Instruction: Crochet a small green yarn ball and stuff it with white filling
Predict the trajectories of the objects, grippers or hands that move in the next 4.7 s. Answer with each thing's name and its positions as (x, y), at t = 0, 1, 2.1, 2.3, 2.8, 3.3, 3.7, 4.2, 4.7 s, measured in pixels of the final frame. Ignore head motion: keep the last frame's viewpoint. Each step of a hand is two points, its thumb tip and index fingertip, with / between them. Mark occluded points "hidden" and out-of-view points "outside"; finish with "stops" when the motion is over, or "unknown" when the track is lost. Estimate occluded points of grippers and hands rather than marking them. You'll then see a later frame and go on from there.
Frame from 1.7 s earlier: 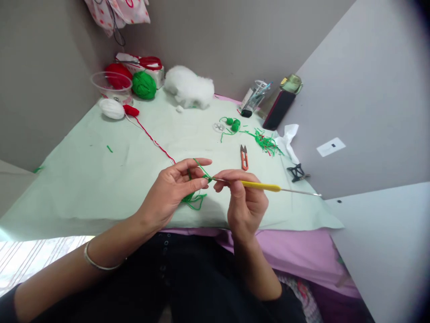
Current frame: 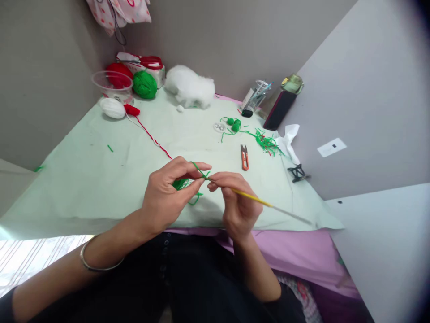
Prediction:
yellow-handled crochet hook: (253, 197) (249, 192) (261, 188) (259, 179) (232, 212) (267, 184) (258, 178) (270, 191) (268, 207)
green yarn crochet piece: (204, 177) (209, 177) (213, 182) (211, 181) (208, 178) (204, 175) (210, 179) stops
left hand: (205, 179)/(211, 170) (213, 178)/(214, 158) (219, 183)/(222, 161) (217, 182)/(225, 166) (216, 175)/(218, 162) (212, 173)/(216, 163) (216, 182)/(215, 162) stops
right hand: (223, 186)/(213, 184) (218, 183)/(209, 180) (235, 181)/(228, 178) (246, 175)/(238, 177) (219, 184)/(214, 176) (235, 177)/(226, 174) (238, 174)/(228, 173) (242, 183)/(230, 179) (234, 193)/(224, 187)

